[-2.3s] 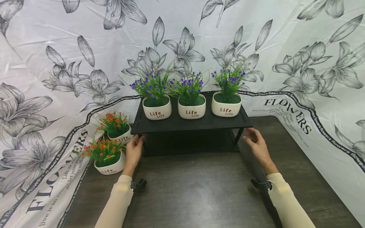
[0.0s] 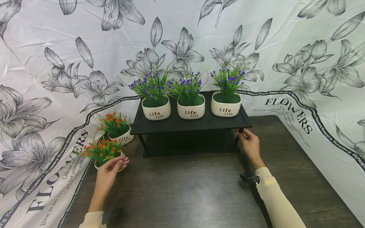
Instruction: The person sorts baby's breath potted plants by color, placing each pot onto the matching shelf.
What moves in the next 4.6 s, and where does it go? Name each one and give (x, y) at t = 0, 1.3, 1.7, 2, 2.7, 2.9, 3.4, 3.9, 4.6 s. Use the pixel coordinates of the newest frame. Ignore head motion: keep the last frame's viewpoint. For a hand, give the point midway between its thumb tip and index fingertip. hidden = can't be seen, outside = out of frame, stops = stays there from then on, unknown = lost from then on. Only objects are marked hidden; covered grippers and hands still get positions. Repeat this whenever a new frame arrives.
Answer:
white pot with orange flowers: (108, 157) (111, 161) (112, 161) (113, 161) (117, 162) (120, 162) (134, 159) (153, 158) (178, 154)
left hand: (121, 160) (104, 159) (107, 161) (108, 161) (114, 163) (117, 163) (131, 162) (149, 160) (175, 156)

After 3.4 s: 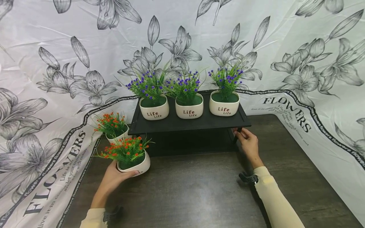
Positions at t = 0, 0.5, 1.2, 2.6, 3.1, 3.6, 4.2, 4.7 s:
white pot with orange flowers: (132, 160) (151, 158) (176, 154) (204, 145) (205, 141) (208, 137) (210, 134) (210, 134)
left hand: (129, 163) (148, 160) (174, 156) (201, 145) (202, 138) (204, 133) (205, 129) (206, 129)

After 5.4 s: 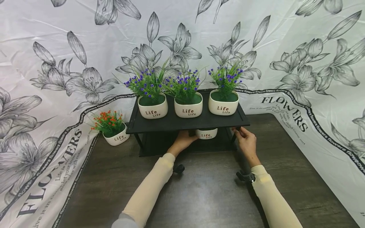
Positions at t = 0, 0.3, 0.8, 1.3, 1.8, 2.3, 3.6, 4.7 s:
left hand: (196, 130) (186, 135) (164, 142) (133, 146) (111, 144) (104, 137) (113, 136) (111, 137)

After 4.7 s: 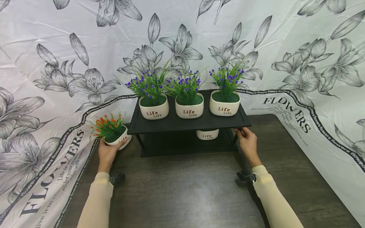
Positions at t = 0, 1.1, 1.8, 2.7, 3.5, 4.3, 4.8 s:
white pot with orange flowers: (115, 134) (112, 145) (117, 152) (142, 156) (170, 157) (173, 152) (172, 146)
left hand: (113, 137) (109, 148) (114, 157) (140, 158) (168, 160) (170, 154) (169, 146)

